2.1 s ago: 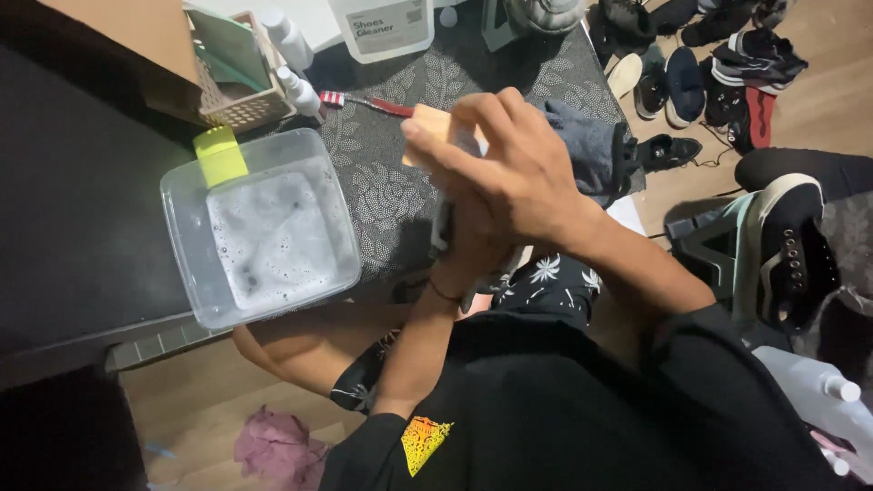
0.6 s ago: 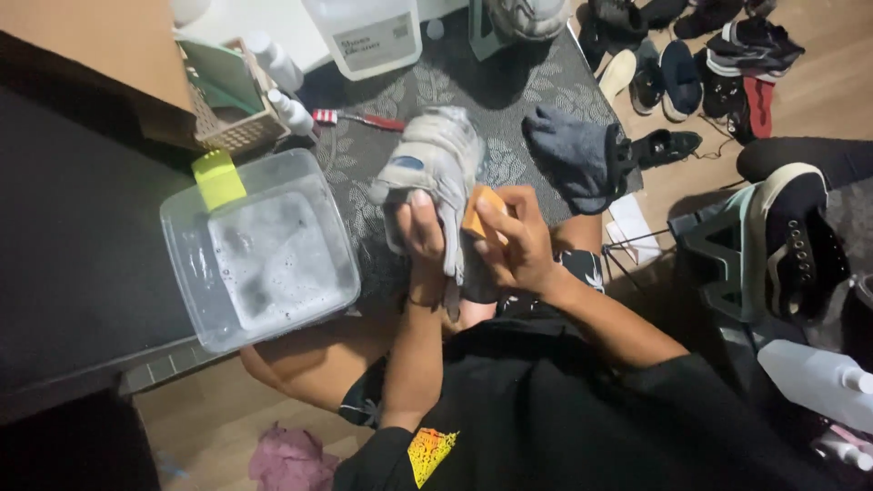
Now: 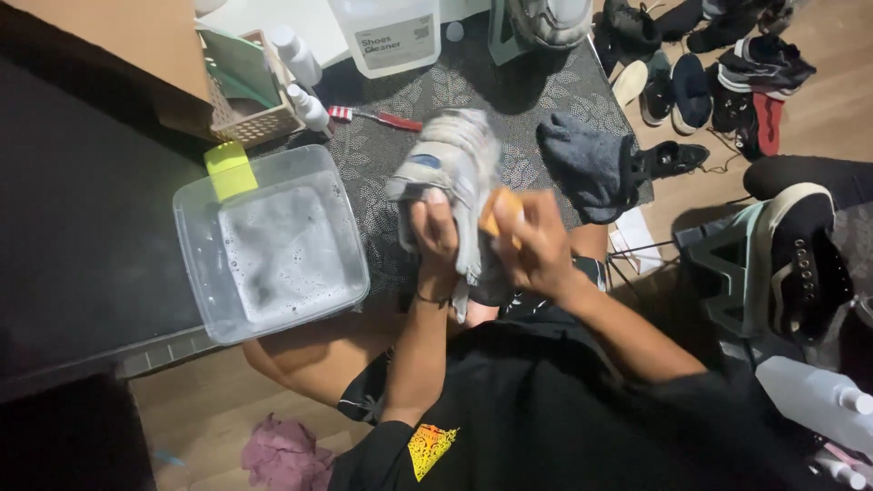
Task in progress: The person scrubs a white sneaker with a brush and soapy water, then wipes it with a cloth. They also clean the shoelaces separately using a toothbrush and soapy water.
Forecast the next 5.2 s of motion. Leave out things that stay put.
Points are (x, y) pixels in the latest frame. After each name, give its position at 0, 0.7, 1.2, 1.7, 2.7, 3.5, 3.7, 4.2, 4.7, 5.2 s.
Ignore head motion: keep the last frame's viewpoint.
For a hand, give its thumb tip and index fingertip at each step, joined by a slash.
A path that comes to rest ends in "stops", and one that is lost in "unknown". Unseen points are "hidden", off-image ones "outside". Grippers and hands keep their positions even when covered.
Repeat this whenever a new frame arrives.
white and grey sneaker: (447, 170) (520, 196) (498, 203) (489, 192) (417, 150) (426, 124) (426, 115) (457, 113) (472, 109) (459, 97)
wooden scrub brush: (502, 213) (634, 192) (656, 192) (576, 174) (486, 139) (508, 135) (513, 121) (535, 136) (509, 162) (487, 128)
left hand: (441, 203)/(441, 187) (441, 239)/(487, 192) (477, 278)/(491, 230) (492, 281)/(509, 236) (434, 197)/(433, 168) (416, 149)/(412, 121) (449, 158)/(431, 118) (457, 125)/(456, 97) (458, 105)/(469, 98) (455, 112)/(475, 94)
right hand: (499, 235)/(495, 202) (625, 236)/(636, 155) (616, 219)/(634, 189) (592, 197)/(539, 171) (482, 165)/(468, 135) (507, 139)/(505, 89) (514, 124)/(513, 78) (540, 147)/(536, 90) (505, 187)/(506, 142) (487, 154)/(489, 110)

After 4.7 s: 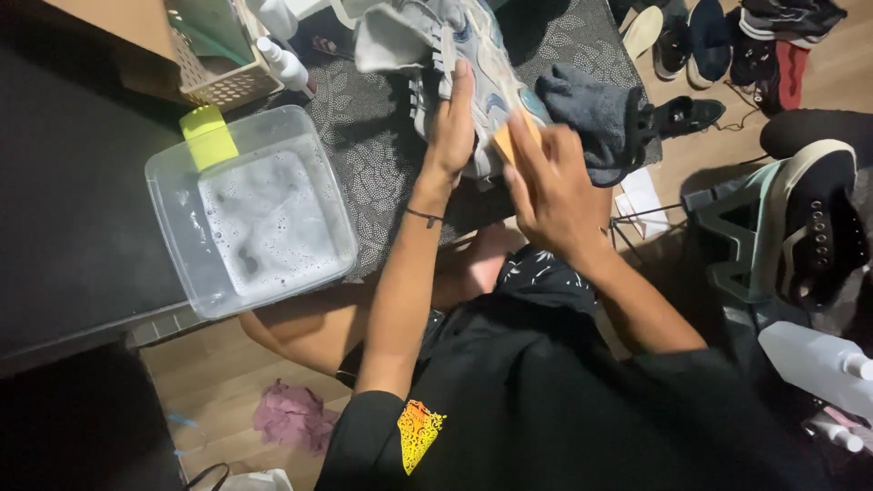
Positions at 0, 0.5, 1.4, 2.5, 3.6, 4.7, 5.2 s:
white and grey sneaker: (477, 75) (463, 62) (475, 149) (466, 144) (487, 145) (505, 149) (497, 156)
wooden scrub brush: (516, 136) (493, 97) (610, 104) (596, 102) (398, 111) (473, 82) (456, 150)
left hand: (462, 71)/(475, 62) (459, 79)/(481, 58) (564, 193)/(581, 116) (410, 145)/(353, 143) (406, 160)/(392, 137) (435, 151)/(427, 97) (417, 145)/(404, 90)
right hand: (511, 164)/(514, 114) (492, 127)/(495, 77) (626, 113)/(624, 61) (595, 122)/(609, 62) (398, 146)/(399, 88) (475, 98)/(488, 56) (462, 144)/(487, 95)

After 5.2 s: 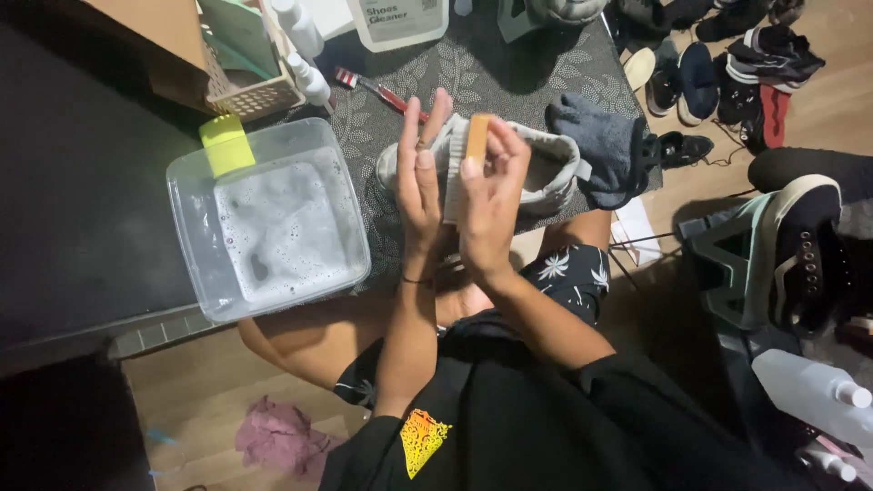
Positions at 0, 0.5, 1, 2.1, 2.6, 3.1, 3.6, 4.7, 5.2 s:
white and grey sneaker: (505, 169) (472, 161) (468, 161) (484, 160) (484, 161) (463, 157) (496, 163) (505, 163) (507, 161)
wooden scrub brush: (467, 161) (518, 53) (472, 106) (451, 86) (473, 108) (475, 52) (438, 94) (419, 122) (430, 122)
left hand: (429, 154)/(419, 102) (430, 156)/(415, 107) (415, 154)/(380, 137) (460, 162)/(441, 117) (471, 158)/(466, 130) (421, 149)/(408, 100) (432, 170)/(425, 129) (418, 176)/(411, 136) (419, 175)/(414, 134)
right hand: (473, 156)/(497, 111) (528, 61)/(555, 25) (469, 143)/(484, 68) (444, 119)/(461, 54) (465, 147)/(478, 79) (466, 75)/(489, 10) (436, 132)/(441, 69) (421, 146)/(427, 86) (419, 153)/(405, 121)

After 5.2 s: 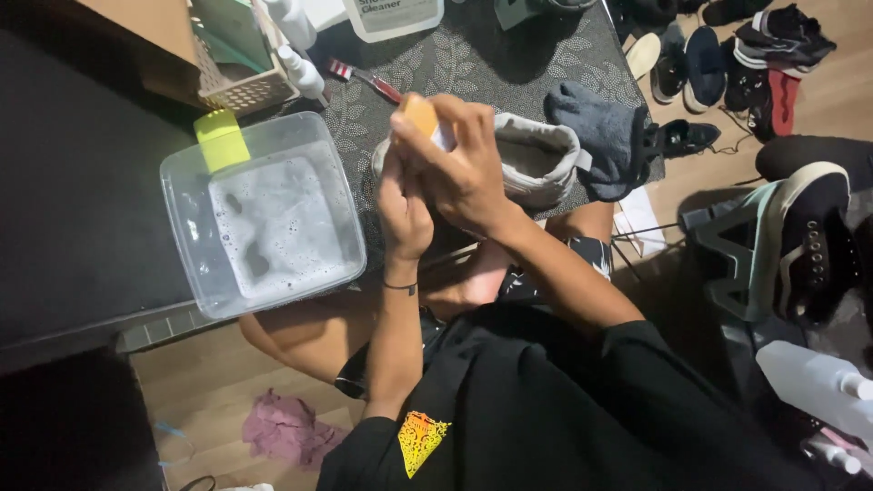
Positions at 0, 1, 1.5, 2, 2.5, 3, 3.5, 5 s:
white and grey sneaker: (502, 158) (463, 157) (471, 161) (480, 153) (459, 157) (481, 156) stops
wooden scrub brush: (423, 120) (552, 91) (575, 104) (443, 162) (481, 155) (486, 178) (616, 152) (550, 208)
left hand: (414, 173)/(408, 132) (463, 196)/(480, 173) (483, 200)/(488, 188) (428, 179)/(404, 140) (431, 182)/(405, 138) (431, 187)/(409, 140) (449, 186)/(426, 152) (437, 187)/(370, 163)
right hand: (413, 151)/(397, 118) (559, 98)/(582, 35) (595, 106)/(583, 48) (457, 185)/(444, 165) (506, 179)/(481, 144) (516, 205)/(496, 180) (630, 183)/(627, 112) (543, 227)/(555, 187)

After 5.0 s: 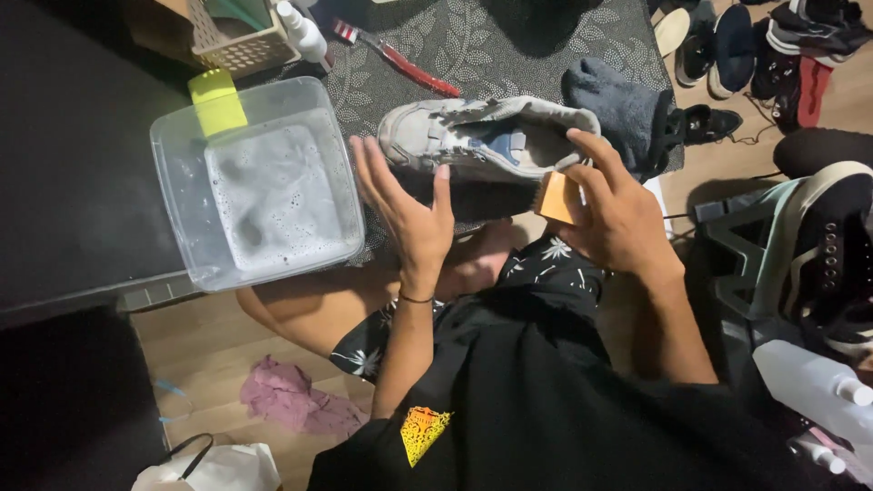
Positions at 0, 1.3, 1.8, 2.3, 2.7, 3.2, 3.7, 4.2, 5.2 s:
white and grey sneaker: (488, 139) (467, 159) (475, 167) (476, 163) (481, 170) (480, 176) stops
wooden scrub brush: (561, 198) (655, 182) (459, 51) (393, 87) (359, 105) (372, 132) (365, 130) (375, 143) (212, 74)
left hand: (444, 168)/(376, 138) (409, 123)/(411, 107) (425, 127)/(424, 103) (418, 126)/(421, 112) (419, 128)/(415, 111) (417, 131)/(416, 114) stops
right hand: (552, 217)/(569, 176) (660, 185)/(629, 119) (465, 8)/(500, 35) unknown

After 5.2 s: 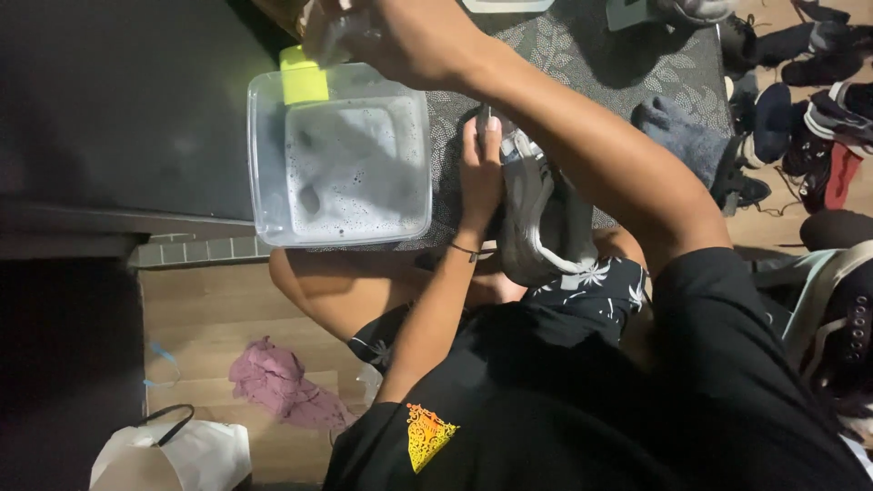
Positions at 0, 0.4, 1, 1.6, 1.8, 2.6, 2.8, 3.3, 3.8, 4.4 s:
white and grey sneaker: (537, 191) (535, 193) (533, 189) (533, 180) (531, 177) (535, 181) (534, 179) (530, 138) (546, 145) (536, 150)
wooden scrub brush: (334, 30) (305, 86) (356, 160) stops
red toothbrush: (455, 38) (455, 38) (455, 38) (446, 38) (441, 19) (433, 56) stops
dark blue-grey cloth: (685, 142) (685, 142) (685, 142) (685, 142) (685, 142) (685, 142) (685, 142) (685, 142) (695, 92) (586, 145)
left hand: (492, 128)/(493, 117) (491, 136)/(483, 112) (489, 132)/(492, 123) (486, 130)/(486, 118) (486, 131)/(484, 116) (489, 128)/(494, 119) (490, 125)/(487, 113) (495, 83)/(491, 70) (520, 57)/(535, 41) (509, 66)/(517, 44)
right hand: (341, 43)/(326, 36) (332, 99)/(317, 74) (374, 107)/(357, 91) (476, 60)/(479, 53) (468, 59)/(475, 52) (500, 55)/(502, 30) (567, 157)/(581, 108) (622, 154)/(639, 110) (685, 100)/(711, 52) (576, 196)/(567, 141)

